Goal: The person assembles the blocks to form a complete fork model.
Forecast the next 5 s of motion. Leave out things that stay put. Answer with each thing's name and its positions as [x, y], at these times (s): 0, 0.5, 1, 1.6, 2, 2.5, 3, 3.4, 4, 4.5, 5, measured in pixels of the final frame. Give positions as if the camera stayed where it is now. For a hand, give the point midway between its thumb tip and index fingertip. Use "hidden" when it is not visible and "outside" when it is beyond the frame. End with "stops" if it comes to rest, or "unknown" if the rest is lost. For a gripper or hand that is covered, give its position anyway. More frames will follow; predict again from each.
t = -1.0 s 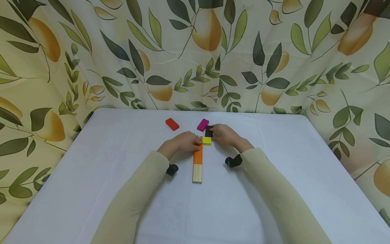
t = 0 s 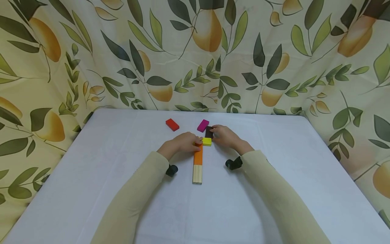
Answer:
left hand: [209, 146] [209, 146] [209, 146] [204, 136] [203, 131] [203, 128] [208, 130] [209, 130] [207, 130] stops
right hand: [217, 135] [218, 136] [218, 134] [212, 138] [207, 145] [202, 152] stops

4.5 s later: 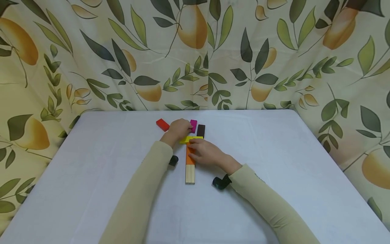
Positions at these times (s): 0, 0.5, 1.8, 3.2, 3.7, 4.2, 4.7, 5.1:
left hand: [199, 130] [198, 131] [199, 127] [199, 130] [198, 123] [185, 119] [175, 121] [171, 124]

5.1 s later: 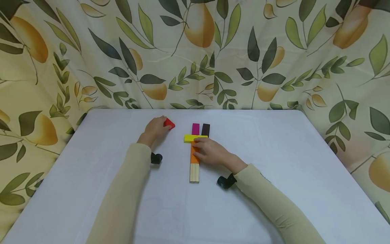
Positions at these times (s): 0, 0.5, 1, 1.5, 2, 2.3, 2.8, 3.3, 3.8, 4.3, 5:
red block: [169, 123] [170, 124] [173, 124] [177, 125] [179, 125] [180, 126] [181, 127] [184, 128] stops
left hand: [175, 122] [177, 124] [180, 125] [184, 125] [186, 126] [187, 127] [189, 128] [191, 129] stops

